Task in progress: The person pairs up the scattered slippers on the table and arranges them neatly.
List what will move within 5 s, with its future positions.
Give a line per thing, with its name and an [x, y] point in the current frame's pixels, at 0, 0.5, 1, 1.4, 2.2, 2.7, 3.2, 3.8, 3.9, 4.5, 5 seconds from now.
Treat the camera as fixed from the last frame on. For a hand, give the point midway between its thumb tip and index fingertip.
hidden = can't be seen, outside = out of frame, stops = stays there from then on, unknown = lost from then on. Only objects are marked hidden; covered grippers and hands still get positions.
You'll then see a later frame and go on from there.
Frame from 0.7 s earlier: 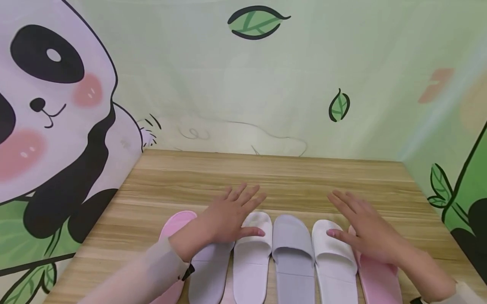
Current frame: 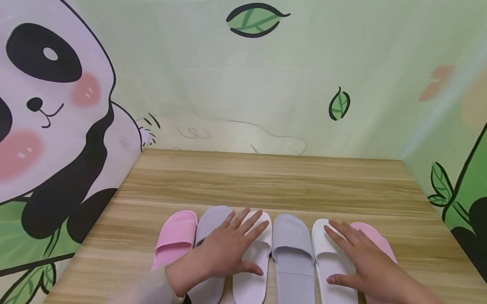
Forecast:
white slipper: [253, 258] [253, 258] [253, 256] [253, 255] [253, 248] [253, 240] [254, 231] [254, 225] [254, 225] [255, 219] [257, 213]
white slipper: [335, 264] [335, 264] [333, 263] [332, 261] [331, 255] [330, 250] [330, 245] [329, 240] [329, 239] [327, 232] [325, 227]
left hand: [261, 238] [255, 259] [254, 262] [253, 259] [254, 252] [254, 244] [255, 235] [256, 228] [256, 227] [256, 222] [257, 217]
right hand: [316, 245] [315, 266] [314, 267] [314, 265] [314, 259] [318, 252] [315, 246] [315, 241] [315, 240] [313, 233] [311, 228]

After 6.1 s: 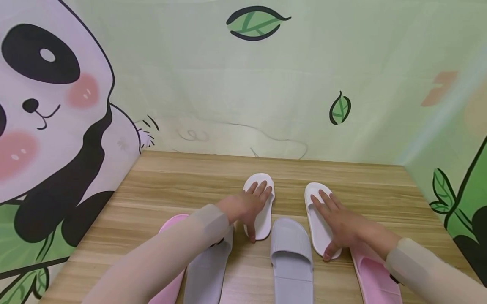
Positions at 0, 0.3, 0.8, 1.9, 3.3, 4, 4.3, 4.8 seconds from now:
white slipper: [258, 206] [259, 203] [259, 201] [261, 192] [264, 185] [266, 183] stops
white slipper: [323, 220] [322, 216] [320, 210] hidden [313, 188] [308, 186] [306, 186] [302, 186]
left hand: [260, 208] [260, 205] [260, 203] [261, 193] [264, 185] [267, 184] stops

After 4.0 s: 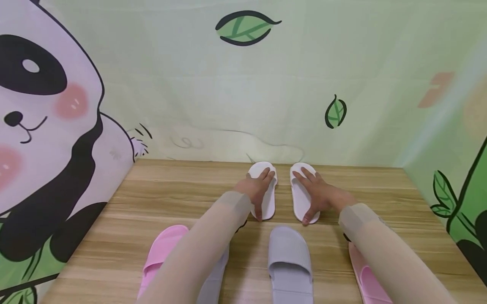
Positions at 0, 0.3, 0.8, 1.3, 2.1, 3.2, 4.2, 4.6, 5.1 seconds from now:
left hand: [263, 191] [265, 190] [266, 190] [267, 189] [274, 183] [247, 211] [221, 259] [217, 271] [217, 273]
right hand: [291, 193] [289, 193] [286, 192] [284, 193] [280, 184] [276, 213] [272, 261] [270, 272] [270, 273]

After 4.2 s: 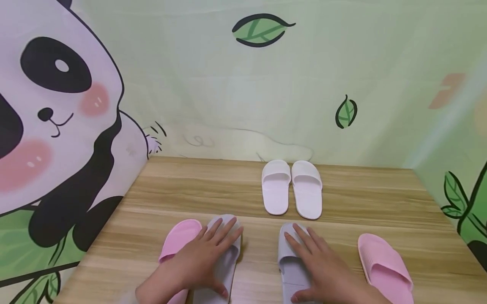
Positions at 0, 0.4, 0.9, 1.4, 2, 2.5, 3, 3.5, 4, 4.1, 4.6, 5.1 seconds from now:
gray slipper: [300, 268] [300, 268] [298, 268] [293, 268] [286, 267] [279, 266] [273, 265] [267, 265] [262, 264] stops
left hand: [234, 252] [229, 264] [229, 265] [230, 264] [231, 265] [230, 265] [231, 265] [231, 265] [230, 264] [229, 265] stops
right hand: [282, 256] [280, 266] [280, 267] [278, 266] [272, 265] [265, 264] unknown

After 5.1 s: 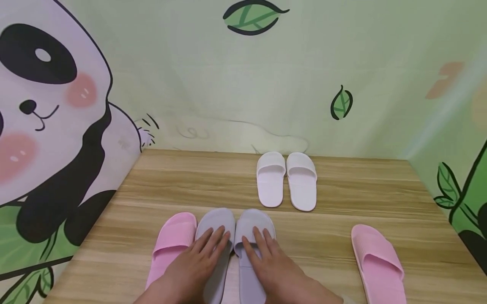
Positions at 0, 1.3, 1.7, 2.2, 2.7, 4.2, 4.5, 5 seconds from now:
gray slipper: [212, 255] [209, 248] [207, 242] [204, 237] [203, 230] [204, 207] [205, 203] [206, 198]
gray slipper: [256, 257] [250, 250] [248, 246] [244, 240] [241, 233] hidden [237, 205] [238, 199]
pink slipper: [170, 257] [170, 257] [167, 254] [164, 254] [163, 254] [160, 261] [161, 261] [164, 256]
left hand: [221, 261] [216, 251] [214, 245] [211, 238] [210, 232] [212, 207] [213, 203] unknown
right hand: [246, 264] [242, 253] [238, 249] [234, 243] [232, 237] unknown

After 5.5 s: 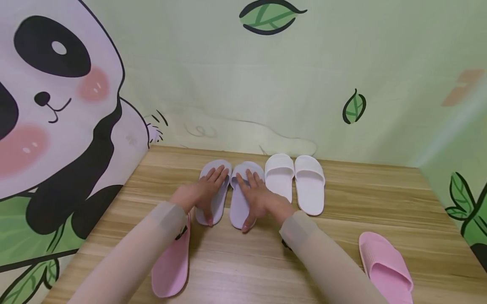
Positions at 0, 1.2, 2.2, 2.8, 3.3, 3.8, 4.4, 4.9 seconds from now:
gray slipper: [214, 193] [215, 182] stops
gray slipper: [246, 195] [246, 185] stops
pink slipper: [172, 250] [180, 242] stops
left hand: [221, 192] [222, 183] [222, 179] [220, 189] [211, 206] [195, 214] [196, 224] [196, 227]
right hand: [237, 197] [238, 187] [237, 184] [262, 199] [293, 213] [319, 233] [346, 249] [354, 256]

